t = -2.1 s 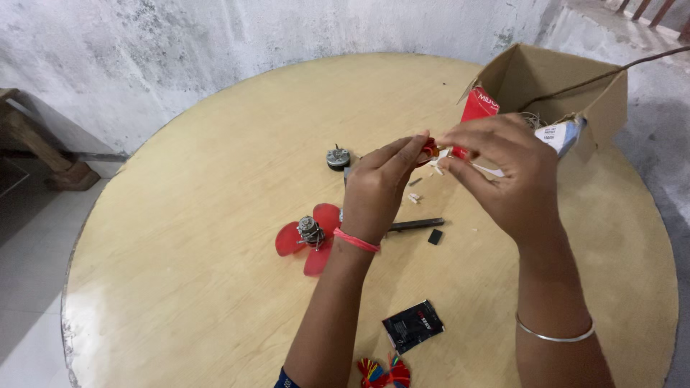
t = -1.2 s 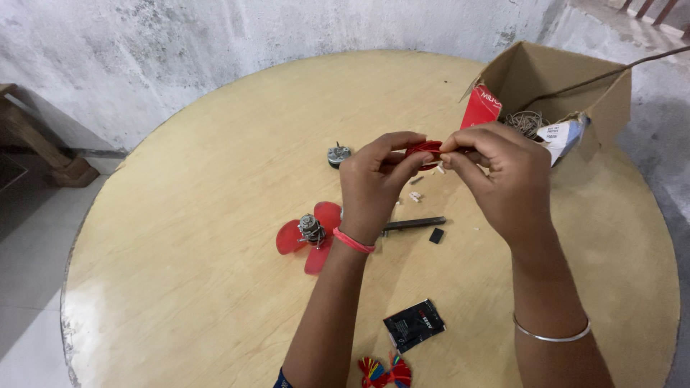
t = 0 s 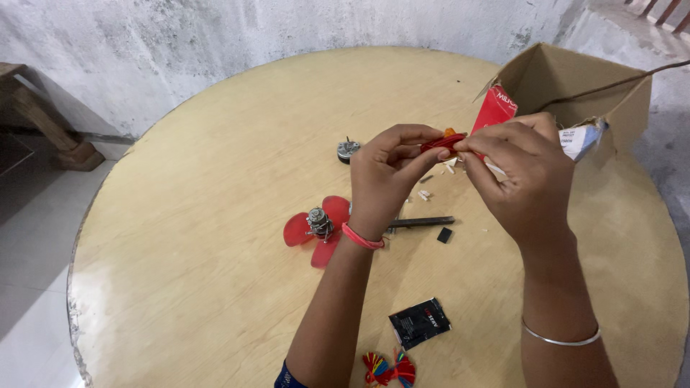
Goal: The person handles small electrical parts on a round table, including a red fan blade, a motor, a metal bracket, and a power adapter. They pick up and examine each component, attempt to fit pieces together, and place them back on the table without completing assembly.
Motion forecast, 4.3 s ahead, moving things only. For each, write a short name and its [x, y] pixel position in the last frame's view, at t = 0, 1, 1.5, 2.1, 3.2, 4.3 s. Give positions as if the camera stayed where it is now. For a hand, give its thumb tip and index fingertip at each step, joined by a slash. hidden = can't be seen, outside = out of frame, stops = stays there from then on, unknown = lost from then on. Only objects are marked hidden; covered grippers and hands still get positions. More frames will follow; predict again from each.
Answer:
coiled red wire: [443, 144] [441, 156] [451, 169] [449, 168] [447, 174] [437, 148]
left hand: [442, 152]/[435, 133] [445, 164]/[448, 149] [458, 179]/[459, 153] [461, 182]/[464, 128] [445, 174]/[448, 156] [440, 150]/[444, 133]
right hand: [461, 149]/[467, 147] [452, 164]/[455, 142] [462, 160]/[467, 142] [460, 163]/[472, 154] [476, 150]/[470, 129] [459, 156]/[458, 144]

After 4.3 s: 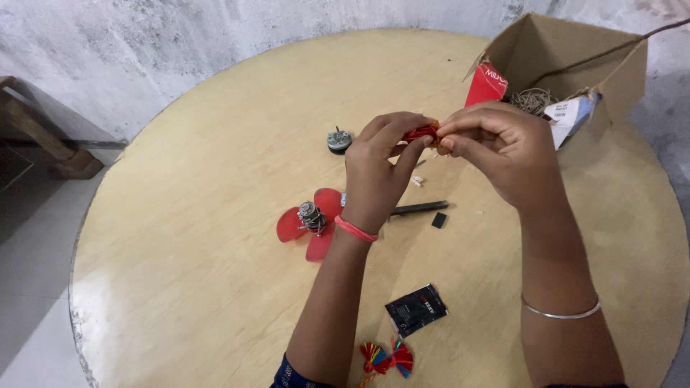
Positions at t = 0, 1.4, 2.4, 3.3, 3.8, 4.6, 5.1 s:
coiled red wire: [422, 135] [432, 150] [520, 98] hidden hidden hidden hidden
left hand: [425, 136]/[427, 118] [433, 155]/[431, 130] [481, 184]/[473, 125] [424, 177]/[422, 145] [403, 179]/[410, 163] [398, 184]/[405, 171] [401, 171]/[406, 168]
right hand: [446, 142]/[444, 129] [445, 148]/[451, 130] [519, 111]/[516, 102] [495, 144]/[522, 101] [425, 176]/[413, 159] [428, 176]/[429, 170] [415, 172]/[415, 168]

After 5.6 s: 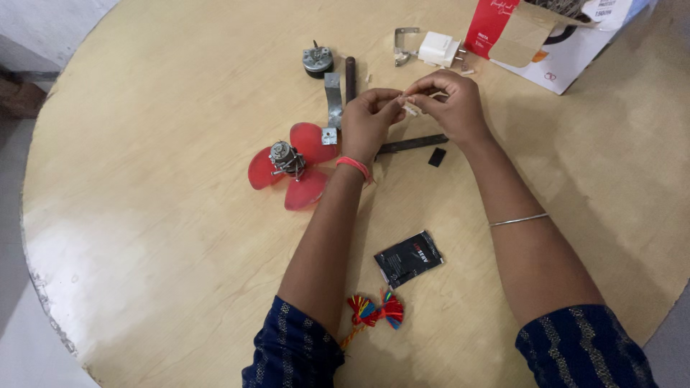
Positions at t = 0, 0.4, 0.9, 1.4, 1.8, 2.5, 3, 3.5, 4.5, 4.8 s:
left hand: [400, 98]/[401, 95] [402, 96]/[402, 94] [397, 97]/[400, 105] [401, 98]/[402, 97] [404, 99]/[406, 98] [401, 101]/[402, 100] [399, 97]/[400, 113] [400, 100]/[402, 107] [398, 99]/[402, 101] [399, 102]/[402, 97]

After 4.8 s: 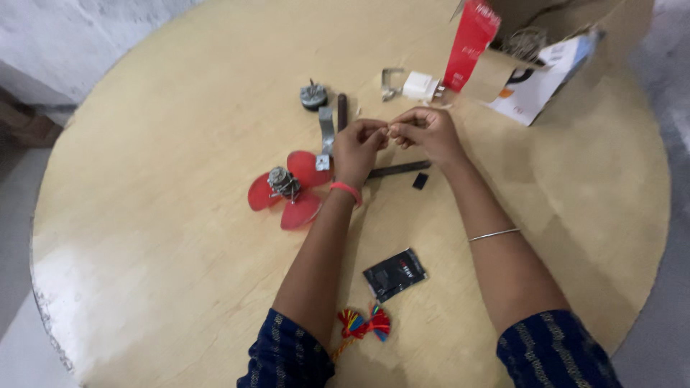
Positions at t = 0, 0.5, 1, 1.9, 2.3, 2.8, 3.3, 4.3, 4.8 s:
small metal screw: [388, 127] [462, 72] [432, 93] hidden hidden hidden hidden hidden [286, 211]
left hand: [382, 129]/[384, 125] [450, 79]/[453, 73] [429, 90]/[431, 80] [337, 154]/[334, 147] [370, 123]/[377, 111] [472, 90]/[486, 49] [295, 147]/[292, 132] [279, 167]/[277, 159] [273, 170]/[274, 163]
right hand: [396, 126]/[395, 124] [475, 73]/[468, 71] [447, 99]/[440, 90] [342, 163]/[344, 158] [379, 125]/[389, 115] [487, 68]/[486, 64] [352, 149]/[347, 138] [292, 177]/[290, 168] [294, 175]/[291, 163]

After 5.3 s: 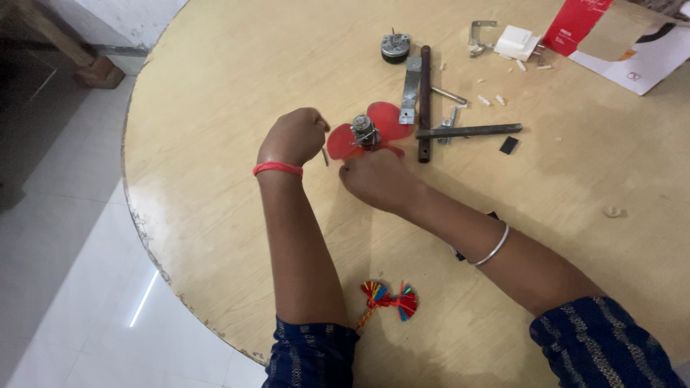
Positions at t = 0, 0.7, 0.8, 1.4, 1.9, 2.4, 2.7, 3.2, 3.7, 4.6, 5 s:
flat dark metal bar: [469, 130] [469, 130] [469, 130] [469, 130] [469, 130] [469, 130] [469, 130] [469, 130] [469, 130] [527, 100] [490, 81]
small metal screw: [325, 157] [353, 133] [356, 131] [392, 101] [383, 109] [375, 116] [372, 118] [376, 122] hidden hidden hidden
left hand: [315, 126]/[321, 131] [314, 168]/[303, 158] [314, 165]/[302, 156] [389, 99]/[383, 83] [357, 94]/[352, 91] [351, 106]/[351, 104] [353, 106]/[354, 104] [344, 100]/[345, 99] [389, 117]/[390, 114] [488, 104]/[474, 102] [436, 48]/[440, 52]
right hand: [354, 178]/[357, 177] [343, 180]/[345, 178] [342, 178]/[346, 174] [396, 107]/[394, 94] [390, 115]/[389, 106] [376, 114]/[375, 103] [374, 117]/[372, 105] [378, 122]/[377, 102] [425, 118]/[428, 106] [498, 108]/[496, 99] [483, 106]/[487, 89]

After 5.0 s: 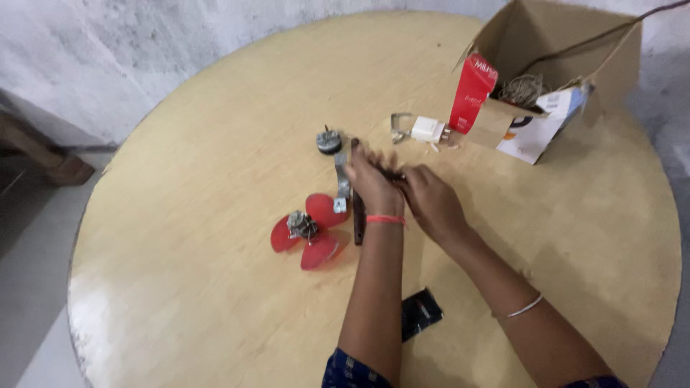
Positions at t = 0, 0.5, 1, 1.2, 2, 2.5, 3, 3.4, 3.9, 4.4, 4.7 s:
flat dark metal bar: [392, 176] [401, 191] [399, 187] [398, 187] [397, 191] [378, 194] [382, 195] [402, 186] [394, 189] [451, 114] [517, 88]
left hand: [361, 147]/[365, 149] [374, 133]/[383, 157] [374, 138]/[385, 164] [374, 140]/[384, 162] [372, 142]/[377, 163] [333, 139]/[340, 158] [335, 146]/[347, 159] [363, 140]/[377, 153] [361, 134]/[373, 154] [431, 137]/[419, 106] [459, 163]/[436, 124]
right hand: [402, 187]/[402, 174] [408, 191]/[412, 208] [405, 197]/[410, 214] [403, 198]/[408, 214] [399, 201]/[397, 207] [382, 244]/[397, 182] [387, 205]/[394, 191] [394, 203]/[401, 195] [389, 202]/[390, 195] [470, 146]/[463, 128] [510, 94]/[520, 74]

